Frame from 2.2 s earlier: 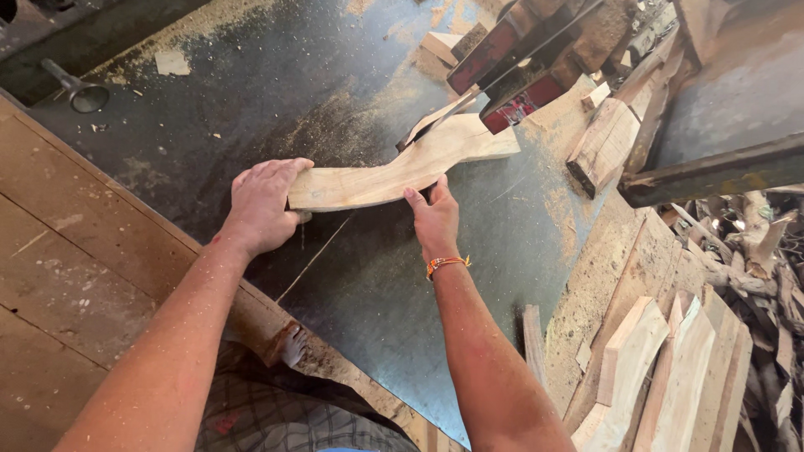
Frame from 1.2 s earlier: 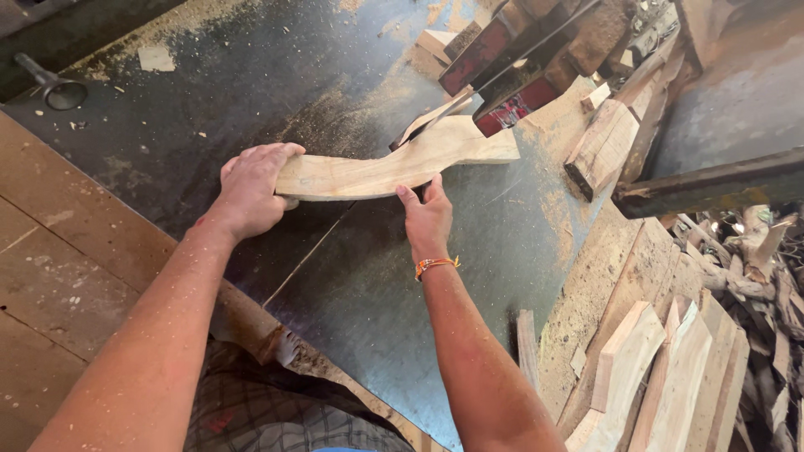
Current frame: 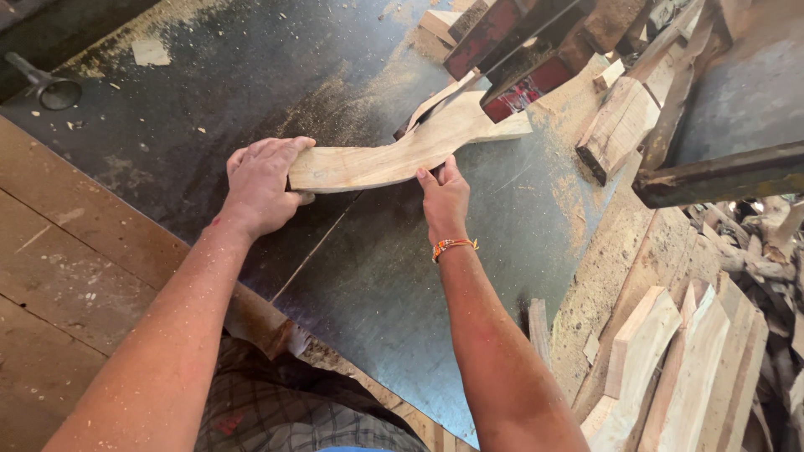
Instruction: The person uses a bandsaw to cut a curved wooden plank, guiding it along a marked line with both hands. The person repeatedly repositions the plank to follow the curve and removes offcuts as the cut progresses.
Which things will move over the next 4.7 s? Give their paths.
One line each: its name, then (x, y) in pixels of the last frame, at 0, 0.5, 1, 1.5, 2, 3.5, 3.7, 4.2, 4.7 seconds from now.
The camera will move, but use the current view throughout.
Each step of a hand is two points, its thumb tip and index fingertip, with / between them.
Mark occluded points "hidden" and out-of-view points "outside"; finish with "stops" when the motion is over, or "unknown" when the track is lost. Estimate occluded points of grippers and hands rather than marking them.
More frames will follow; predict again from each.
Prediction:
curved wooden plank: (410, 153) (413, 154) (402, 163) (405, 163) (407, 163) (309, 224) (286, 246) (325, 218) (349, 200)
left hand: (310, 202)/(310, 144) (310, 210)/(310, 152) (307, 213)/(306, 156) (311, 214)/(310, 156) (313, 214)/(312, 157) (257, 198)/(228, 130) (266, 226)/(244, 157) (312, 197)/(311, 147) (339, 170)/(342, 130)
right hand: (419, 169)/(437, 146) (418, 172)/(432, 147) (414, 177)/(430, 152) (418, 174)/(438, 150) (420, 173)/(434, 148) (356, 345)/(407, 288) (275, 387)/(336, 347) (243, 309)/(330, 300) (252, 281)/(339, 273)

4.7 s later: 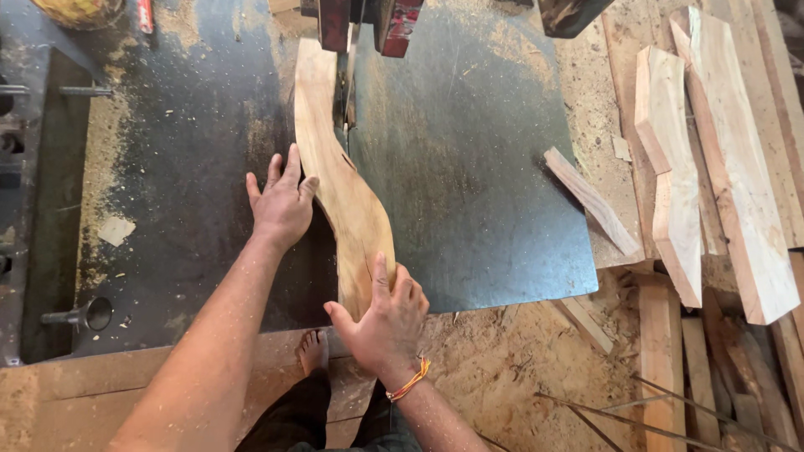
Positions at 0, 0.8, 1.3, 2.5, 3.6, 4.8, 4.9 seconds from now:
curved wooden plank: (343, 195) (349, 182) (353, 179) (352, 174) (345, 172) (340, 169) (339, 167)
left hand: (316, 179)/(290, 146) (324, 176)/(298, 145) (329, 177)/(302, 144) (322, 160)/(300, 131) (314, 152)/(298, 122) stops
right hand: (331, 308)/(384, 252) (346, 297)/(397, 244) (354, 295)/(402, 241) (338, 281)/(394, 229) (320, 274)/(382, 228) (306, 273)/(372, 228) (305, 273)/(372, 228)

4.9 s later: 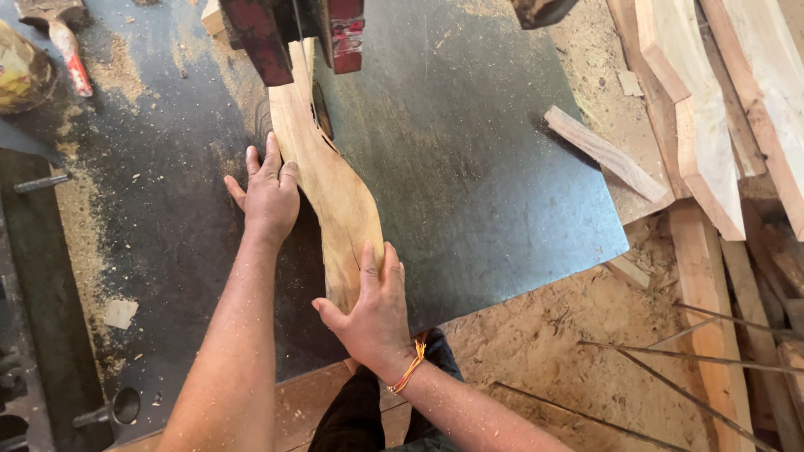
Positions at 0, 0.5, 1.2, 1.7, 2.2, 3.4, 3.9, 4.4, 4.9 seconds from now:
left hand: (294, 165)/(271, 137) (292, 161)/(270, 134) (291, 163)/(272, 136) (302, 178)/(277, 148) (289, 170)/(269, 145) (307, 193)/(270, 158) (302, 188)/(266, 155) (303, 188)/(267, 154) (309, 188)/(272, 155)
right hand: (318, 305)/(375, 243) (313, 302)/(371, 242) (315, 303)/(371, 240) (344, 308)/(392, 239) (325, 306)/(375, 244) (305, 302)/(366, 242) (296, 300)/(360, 241) (298, 300)/(361, 240) (310, 299)/(367, 238)

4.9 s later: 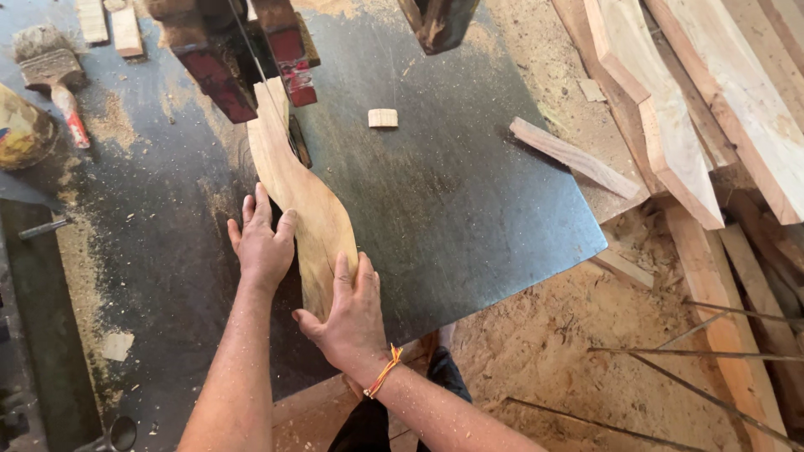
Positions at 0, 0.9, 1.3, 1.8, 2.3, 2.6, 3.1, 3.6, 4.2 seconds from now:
curved wooden plank: (303, 198) (327, 246) (354, 282) (355, 282) (351, 280) (350, 274) (347, 270) (345, 265) (343, 264)
left hand: (293, 213)/(257, 186) (310, 241)/(252, 213) (316, 249)/(280, 219) (311, 247)/(278, 219) (313, 250)/(279, 221) (311, 242)/(276, 217) (307, 239)/(273, 214) (303, 234)/(270, 208) (299, 228)/(267, 203)
right hand: (297, 317)/(348, 255) (403, 357)/(414, 278) (416, 409)/(439, 330) (411, 414)/(436, 331) (416, 408)/(442, 330) (417, 400)/(439, 325) (413, 395)/(438, 319) (409, 391)/(435, 314) (403, 386)/(432, 311)

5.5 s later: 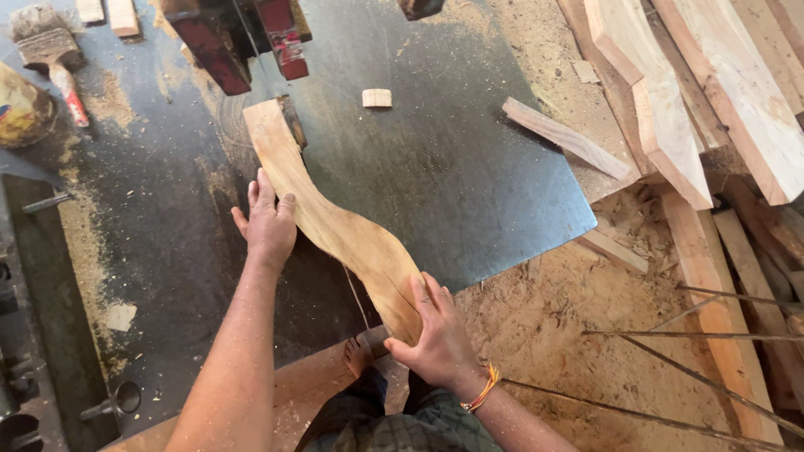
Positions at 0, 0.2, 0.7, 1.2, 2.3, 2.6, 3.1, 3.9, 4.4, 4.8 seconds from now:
curved wooden plank: (337, 231) (336, 229) (324, 219) (328, 230) (324, 216) (322, 212) (327, 227) (321, 207) (319, 225) (307, 218)
left hand: (291, 197)/(260, 172) (289, 194)/(258, 170) (282, 186)/(251, 162) (287, 199)/(256, 174) (281, 183)/(251, 158) (278, 177)/(247, 152) (288, 195)/(255, 169) (278, 172)/(246, 148) (264, 214)/(232, 188) (285, 285)/(272, 263)
right hand: (390, 344)/(419, 275) (389, 344)/(418, 274) (380, 337)/(412, 269) (391, 346)/(420, 276) (380, 329)/(412, 260) (375, 323)/(407, 254) (386, 340)/(417, 268) (375, 316)/(406, 248) (400, 319)/(411, 246) (370, 308)/(399, 229)

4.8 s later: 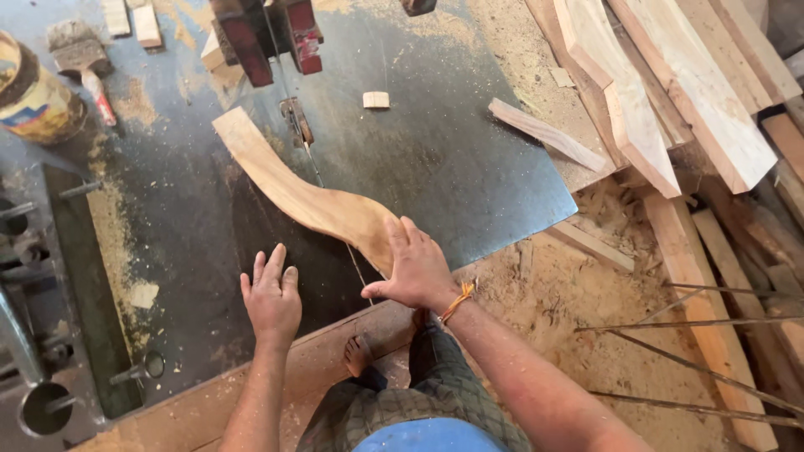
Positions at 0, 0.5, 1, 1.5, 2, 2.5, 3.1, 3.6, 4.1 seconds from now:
curved wooden plank: (314, 207) (328, 209) (357, 249) (385, 250) (446, 184) (410, 152) (395, 130) (394, 124) (393, 119)
left hand: (294, 269)/(282, 249) (299, 273)/(284, 252) (384, 306)/(366, 271) (358, 266)/(381, 233) (479, 236)/(451, 193) (412, 191)/(404, 138) (423, 154)/(385, 98) (422, 145)/(383, 95) (420, 140)/(380, 91)
right hand: (373, 286)/(399, 214) (445, 257)/(463, 235) (475, 316)/(457, 271) (500, 277)/(498, 220) (447, 316)/(461, 275) (479, 147)/(481, 100) (470, 101)/(457, 67) (466, 98)/(456, 63) (462, 95)/(454, 58)

